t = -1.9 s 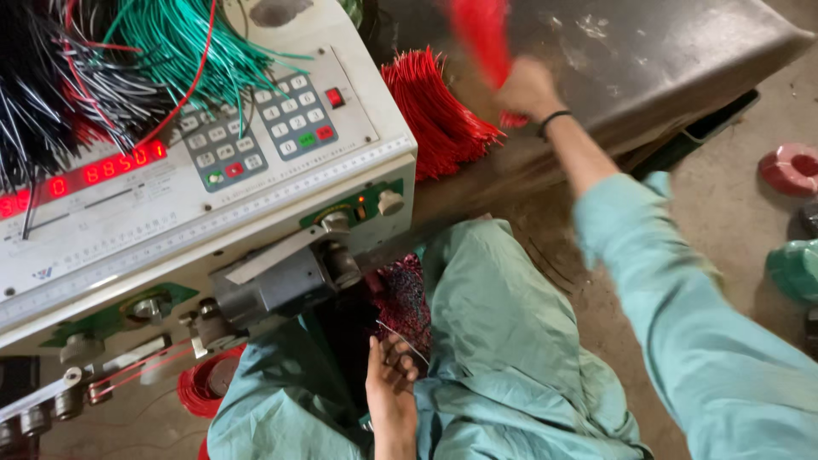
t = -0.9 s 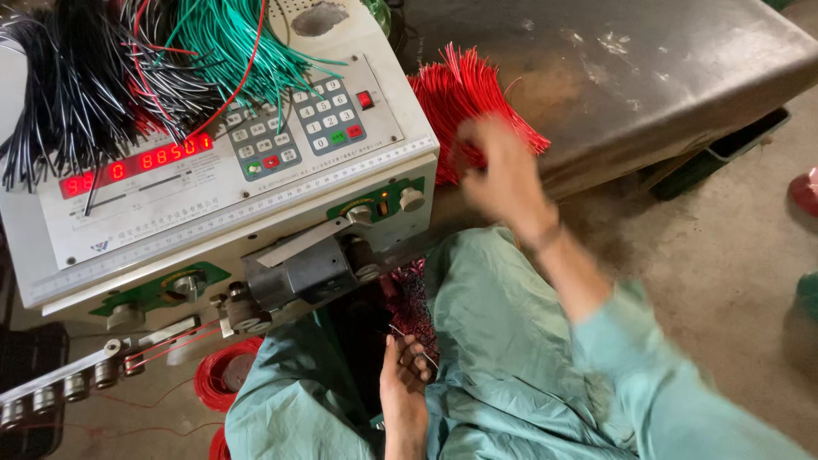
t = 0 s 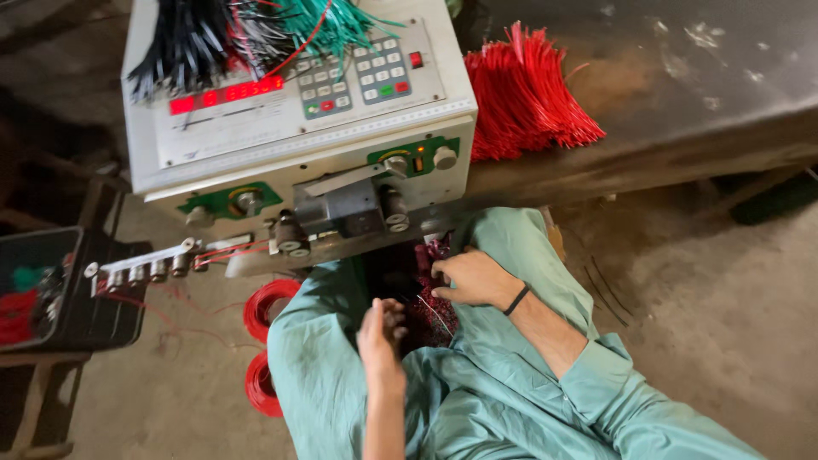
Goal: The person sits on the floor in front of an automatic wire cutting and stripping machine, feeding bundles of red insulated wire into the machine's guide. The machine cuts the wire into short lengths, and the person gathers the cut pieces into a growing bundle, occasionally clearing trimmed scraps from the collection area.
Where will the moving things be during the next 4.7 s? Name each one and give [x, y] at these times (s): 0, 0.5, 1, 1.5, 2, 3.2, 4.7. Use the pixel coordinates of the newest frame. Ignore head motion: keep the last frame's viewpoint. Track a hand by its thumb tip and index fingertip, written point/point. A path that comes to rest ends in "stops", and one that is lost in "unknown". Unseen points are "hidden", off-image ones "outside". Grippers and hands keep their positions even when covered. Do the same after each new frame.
left hand: [375, 306]/[390, 304] [336, 393]/[320, 379] [387, 385]/[340, 375] [437, 315]/[438, 307] [497, 300]/[495, 296] [501, 316]/[509, 318] [473, 322]/[483, 323]
right hand: [437, 295]/[440, 280] [435, 291]/[438, 276] [440, 287]/[441, 273] [433, 243]/[433, 233] [324, 142]/[319, 106] [398, 214]/[393, 174] [431, 221]/[418, 215]

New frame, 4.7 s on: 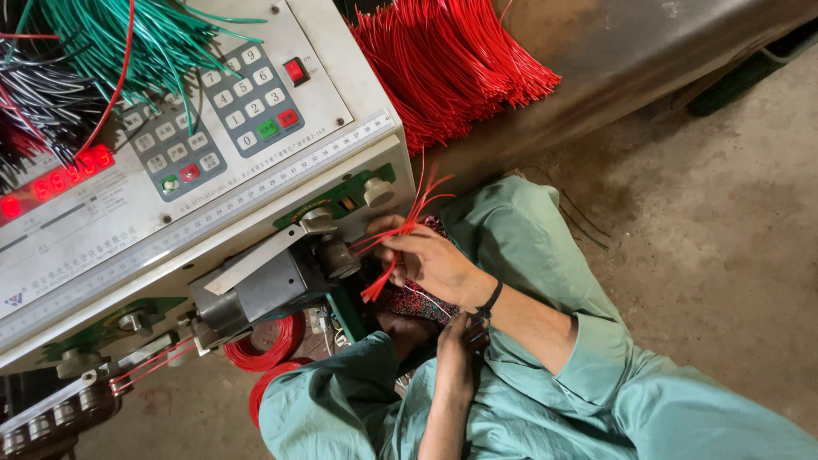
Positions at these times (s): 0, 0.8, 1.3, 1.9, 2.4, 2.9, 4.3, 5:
bundle of cut red wires: [404, 233] [401, 233] [403, 235] [403, 232] [404, 232] [404, 234] [416, 236] [423, 232]
right hand: [387, 236]/[371, 232] [391, 234]/[378, 238] [392, 237]/[379, 238] [394, 231]/[380, 235] [396, 233]/[384, 235] [395, 236]/[379, 235] [394, 231]/[379, 227] [397, 231]/[391, 228]

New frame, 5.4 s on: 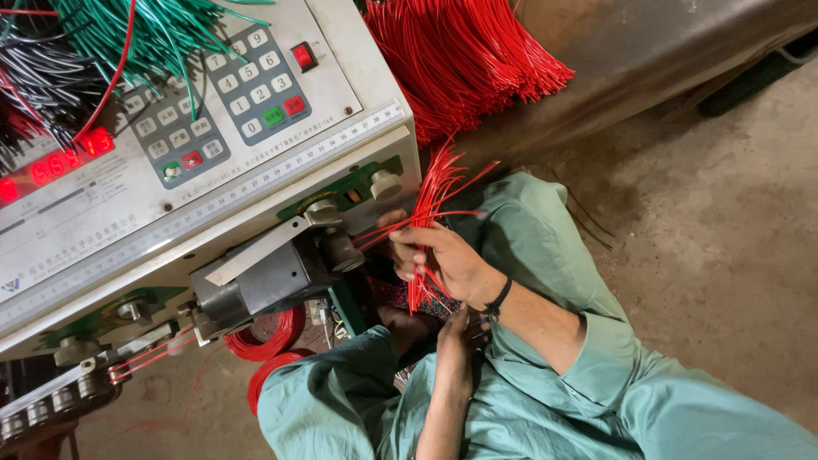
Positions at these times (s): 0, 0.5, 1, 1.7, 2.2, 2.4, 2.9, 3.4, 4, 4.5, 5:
right hand: [398, 232]/[381, 224] [399, 228]/[384, 222] [401, 229]/[386, 224] [402, 228]/[388, 224] [405, 228]/[402, 230] [405, 221]/[396, 217] [407, 221]/[397, 218] [406, 223]/[397, 223] [406, 224]/[394, 222] [408, 222]/[398, 223] [410, 226]/[401, 226]

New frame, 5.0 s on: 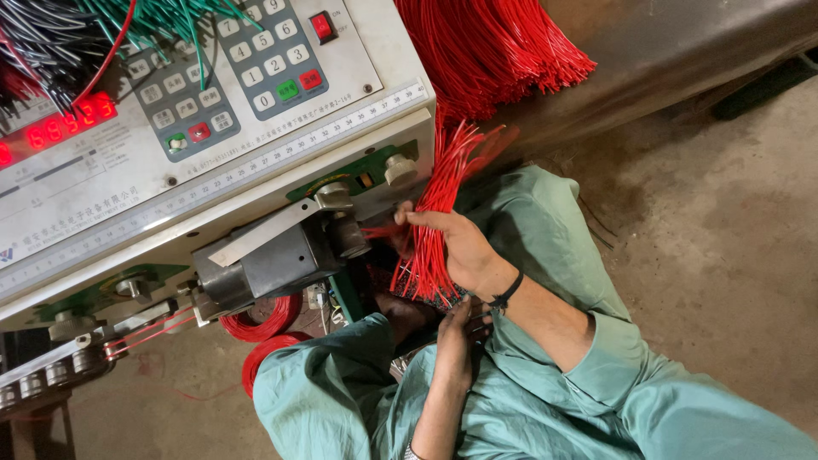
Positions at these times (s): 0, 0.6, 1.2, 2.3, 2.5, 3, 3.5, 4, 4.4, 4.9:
right hand: [417, 215]/[407, 214] [415, 216]/[405, 214] [412, 208]/[407, 219] [412, 219]/[428, 232] [418, 217]/[405, 216] [416, 223]/[405, 218] [417, 218]/[400, 217] [412, 225]/[393, 217] [409, 219]/[402, 222] [415, 210]/[408, 217]

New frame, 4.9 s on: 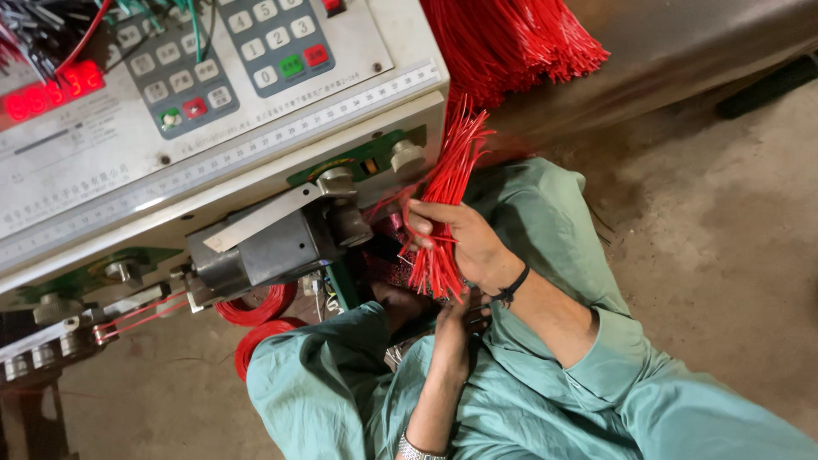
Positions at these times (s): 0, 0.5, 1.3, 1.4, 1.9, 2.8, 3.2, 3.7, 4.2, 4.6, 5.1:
long single red wire: hidden hidden hidden hidden hidden hidden [471, 250] [528, 296] [494, 291] [449, 239] [456, 239]
left hand: [463, 293]/[478, 291] [466, 291]/[481, 295] [463, 292]/[477, 293] [464, 292]/[479, 293] [463, 291]/[479, 292] [462, 292]/[478, 291] [464, 293]/[479, 292] [466, 294]/[480, 296] [463, 291]/[477, 285] [463, 291]/[478, 282] [440, 292]/[457, 280]

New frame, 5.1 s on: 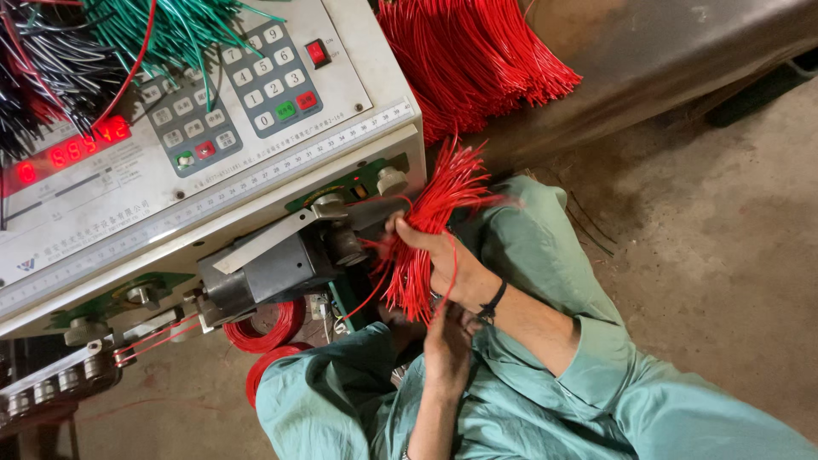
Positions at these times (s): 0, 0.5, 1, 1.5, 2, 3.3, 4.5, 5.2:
bundle of cut red wires: [426, 226] [419, 228] [417, 228] [418, 225] [423, 224] [427, 236] [439, 224] [451, 213]
long single red wire: [450, 256] [453, 233] [446, 227] [342, 306] [551, 411] hidden hidden hidden
left hand: [441, 308]/[457, 295] [379, 320]/[396, 301] [391, 322]/[395, 314] [310, 412]/[306, 398] [444, 382]/[448, 380] [438, 310]/[452, 309] [448, 296]/[460, 293] [447, 294]/[462, 296]
right hand: [404, 225]/[393, 226] [398, 224]/[390, 224] [396, 225]/[385, 226] [402, 223]/[392, 219] [402, 220]/[393, 217] [410, 227]/[408, 234] [419, 206]/[399, 195] [436, 204]/[426, 209]

